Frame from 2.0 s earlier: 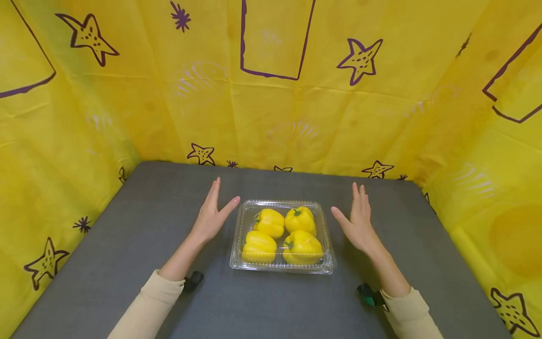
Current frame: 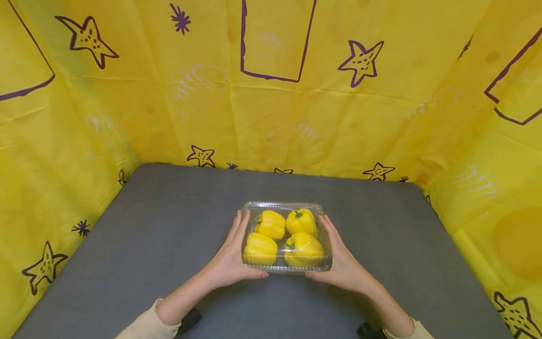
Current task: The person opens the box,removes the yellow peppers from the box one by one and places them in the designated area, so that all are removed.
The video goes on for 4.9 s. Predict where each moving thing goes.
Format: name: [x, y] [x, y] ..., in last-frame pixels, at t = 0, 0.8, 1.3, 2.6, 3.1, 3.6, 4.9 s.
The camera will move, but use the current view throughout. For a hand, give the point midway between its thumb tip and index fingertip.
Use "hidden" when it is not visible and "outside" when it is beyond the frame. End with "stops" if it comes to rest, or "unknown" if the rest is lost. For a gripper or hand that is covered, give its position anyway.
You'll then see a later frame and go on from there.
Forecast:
left hand: [255, 243] [259, 239] [258, 238] [248, 238] [245, 239] [243, 239] [241, 239]

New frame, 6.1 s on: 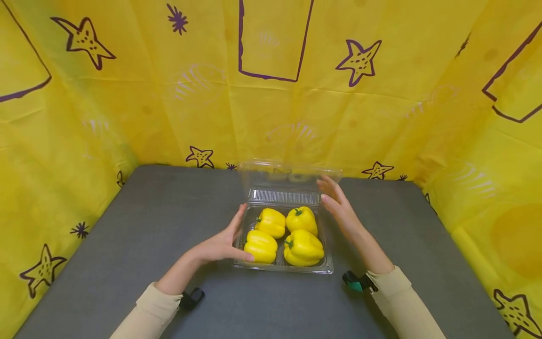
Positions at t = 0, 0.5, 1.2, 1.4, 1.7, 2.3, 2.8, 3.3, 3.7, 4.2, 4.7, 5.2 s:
right hand: [320, 187] [319, 179] [316, 187] [314, 192] [314, 198] [319, 194] [297, 238] [291, 250] [292, 250] [292, 249] [292, 250] [296, 247]

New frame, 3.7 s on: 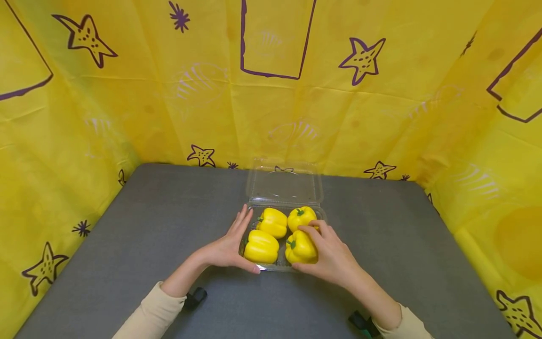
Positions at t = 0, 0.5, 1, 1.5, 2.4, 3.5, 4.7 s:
yellow bell pepper: [303, 247] [303, 247] [303, 246] [305, 244] [315, 235] [343, 213] [347, 204]
right hand: [294, 249] [294, 249] [294, 250] [297, 247] [311, 231] [342, 204] [345, 194]

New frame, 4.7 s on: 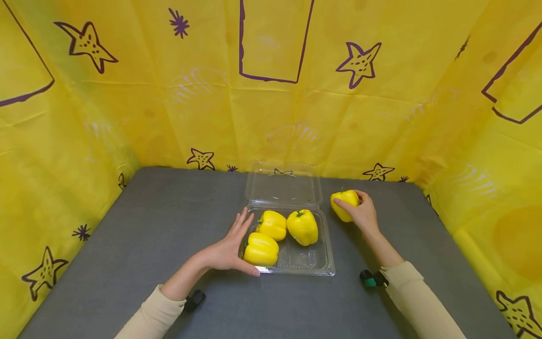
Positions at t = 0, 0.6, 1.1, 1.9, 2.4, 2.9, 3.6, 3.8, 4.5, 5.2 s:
right hand: [344, 196] [339, 193] [334, 194] [333, 195] [338, 190] [338, 188] [324, 199] [317, 207] [302, 221] [299, 227]

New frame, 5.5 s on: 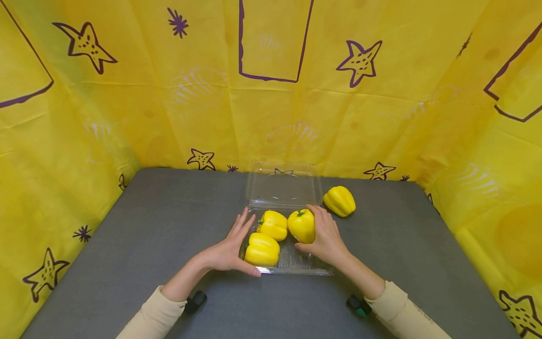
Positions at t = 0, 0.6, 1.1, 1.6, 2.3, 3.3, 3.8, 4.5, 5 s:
yellow bell pepper: [302, 226] [303, 226] [306, 222] [315, 218] [330, 211] [366, 198] [373, 197] [372, 198] [369, 199]
right hand: [299, 227] [299, 226] [302, 222] [310, 217] [325, 211] [363, 197] [373, 196] stops

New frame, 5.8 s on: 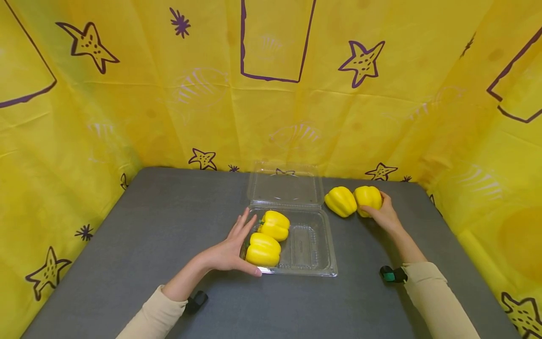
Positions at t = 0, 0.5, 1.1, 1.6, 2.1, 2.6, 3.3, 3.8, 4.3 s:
right hand: [371, 198] [373, 198] [380, 193] [357, 192] [319, 205] [294, 217] [278, 225] [272, 228] [269, 229]

